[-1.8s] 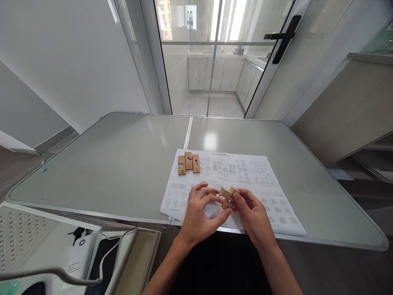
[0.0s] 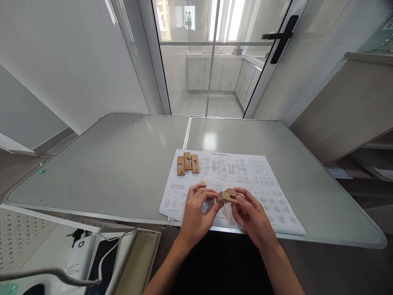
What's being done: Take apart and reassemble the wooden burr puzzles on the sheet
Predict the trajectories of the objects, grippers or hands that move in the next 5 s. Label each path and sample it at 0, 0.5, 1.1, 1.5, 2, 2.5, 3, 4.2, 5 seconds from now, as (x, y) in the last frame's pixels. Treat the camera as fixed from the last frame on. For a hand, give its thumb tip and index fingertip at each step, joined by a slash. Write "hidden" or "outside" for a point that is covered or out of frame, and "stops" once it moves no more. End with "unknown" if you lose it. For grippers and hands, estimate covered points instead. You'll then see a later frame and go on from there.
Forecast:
light wooden burr puzzle pieces: (227, 197) (228, 197) (226, 186) (220, 192) (217, 191) (220, 191) (217, 194) (214, 201) (189, 185)
left hand: (222, 203)/(222, 199) (222, 203)/(221, 199) (218, 200)/(216, 200) (216, 199)/(212, 201) (216, 199)/(212, 200) (215, 200)/(214, 196) (219, 205)/(218, 191) (217, 201)/(215, 185) (192, 183)/(183, 168)
right hand: (238, 196)/(230, 193) (242, 195)/(230, 192) (243, 188)/(231, 185) (231, 192)/(225, 184) (227, 192)/(222, 190) (233, 191)/(230, 187) (227, 193)/(223, 187) (222, 197)/(217, 187) (221, 198)/(217, 189)

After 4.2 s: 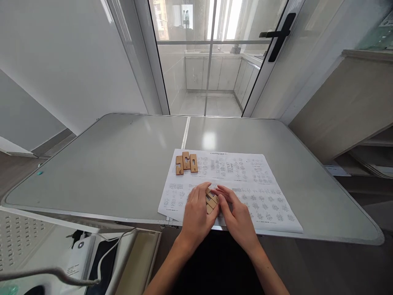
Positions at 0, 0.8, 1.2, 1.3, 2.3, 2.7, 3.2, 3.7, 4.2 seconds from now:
light wooden burr puzzle pieces: (211, 201) (187, 185) (181, 183) stops
left hand: (216, 200)/(214, 184) (190, 183)/(181, 168) (200, 188)/(192, 171) (206, 192)/(202, 175) (215, 197)/(216, 194) stops
right hand: (220, 196)/(215, 186) (220, 198)/(215, 188) (219, 198)/(215, 190) (221, 197)/(217, 190) (236, 196)/(231, 195) stops

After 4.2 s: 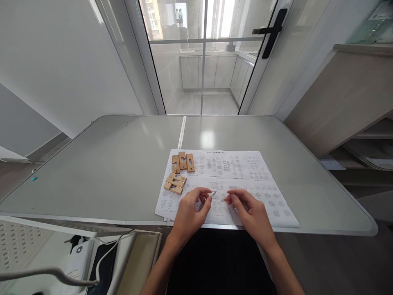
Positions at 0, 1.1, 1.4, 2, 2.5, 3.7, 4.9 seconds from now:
brown notched wooden piece: (176, 164) (176, 164) (176, 164) (176, 164) (177, 157) (218, 193) (205, 200)
brown C-shaped wooden piece: (182, 161) (182, 161) (182, 161) (182, 161) (184, 155) (232, 205) (231, 228)
brown slotted wooden piece: (190, 162) (190, 162) (190, 162) (190, 162) (190, 159) (232, 211) (232, 212)
left hand: (212, 197)/(213, 194) (212, 198)/(213, 194) (212, 198)/(213, 194) (205, 187)/(204, 178) (195, 167)/(185, 156) (222, 215)/(229, 205) (208, 199)/(203, 190)
right hand: (232, 195)/(227, 195) (232, 195)/(227, 194) (232, 195)/(227, 194) (233, 194)/(227, 195) (234, 192)/(227, 194) (242, 191)/(230, 190) (220, 217)/(233, 194)

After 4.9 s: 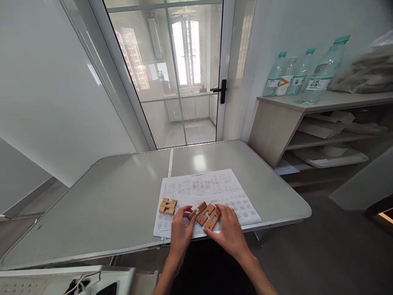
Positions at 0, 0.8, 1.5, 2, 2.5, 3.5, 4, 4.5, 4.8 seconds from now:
brown notched wooden piece: (193, 213) (195, 215) (197, 218) (198, 217) (196, 219) (195, 220) (195, 221) (194, 221) (192, 221)
brown slotted wooden piece: (213, 219) (211, 210) (210, 215) (208, 219) (204, 224) (200, 223) (200, 224) (198, 224) (196, 224)
left hand: (196, 213)/(193, 208) (193, 209)/(193, 208) (193, 210)/(193, 209) (192, 210)/(193, 210) (190, 210)/(193, 210) (192, 212)/(192, 216) (195, 214)/(194, 218) stops
right hand: (208, 227)/(214, 206) (209, 223)/(214, 205) (209, 229)/(212, 207) (207, 233)/(210, 210) (204, 240)/(205, 213) (202, 237)/(199, 214) (203, 238)/(199, 216) (202, 238)/(197, 215) (200, 238)/(196, 214)

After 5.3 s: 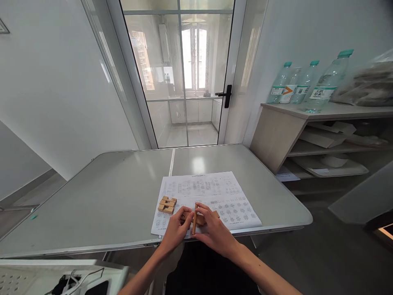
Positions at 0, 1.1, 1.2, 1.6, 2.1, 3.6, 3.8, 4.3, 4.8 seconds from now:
brown notched wooden piece: (199, 220) (190, 212) (190, 211) (191, 211) (192, 221) (192, 215) (192, 214) (193, 216) (195, 214)
brown C-shaped wooden piece: (204, 221) (204, 221) (203, 219) (209, 218) (205, 213) (198, 220) stops
brown slotted wooden piece: (195, 220) (195, 213) (195, 212) (195, 212) (196, 222) (196, 221) (196, 221) (196, 221) (200, 217)
left hand: (195, 213)/(194, 217) (189, 207)/(192, 212) (189, 207)/(191, 213) (190, 208)/(193, 212) (192, 210)/(195, 220) (192, 210)/(193, 219) (190, 209)/(196, 212) (189, 209)/(197, 207) (191, 210)/(199, 206)
right hand: (197, 236)/(194, 212) (199, 227)/(203, 203) (200, 225)/(206, 203) (207, 221)/(210, 203) (206, 223)/(211, 200) (196, 235)/(204, 210) (195, 235)/(203, 209) (195, 235)/(204, 211) (195, 230)/(203, 208)

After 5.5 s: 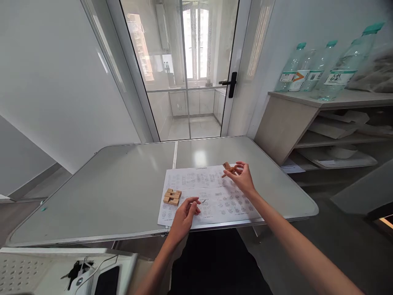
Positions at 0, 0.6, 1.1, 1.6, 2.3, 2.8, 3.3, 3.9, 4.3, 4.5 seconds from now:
left hand: (197, 202)/(201, 200) (197, 202)/(202, 204) (198, 203)/(201, 207) (201, 206)/(200, 210) (203, 208)/(197, 214) (202, 209)/(198, 215) (203, 208)/(199, 215) (185, 199)/(177, 193) (179, 192)/(162, 185) (178, 193)/(164, 186)
right hand: (225, 171)/(236, 164) (237, 171)/(246, 169) (228, 191)/(228, 197) (228, 192)/(228, 197) (233, 189)/(230, 195) stops

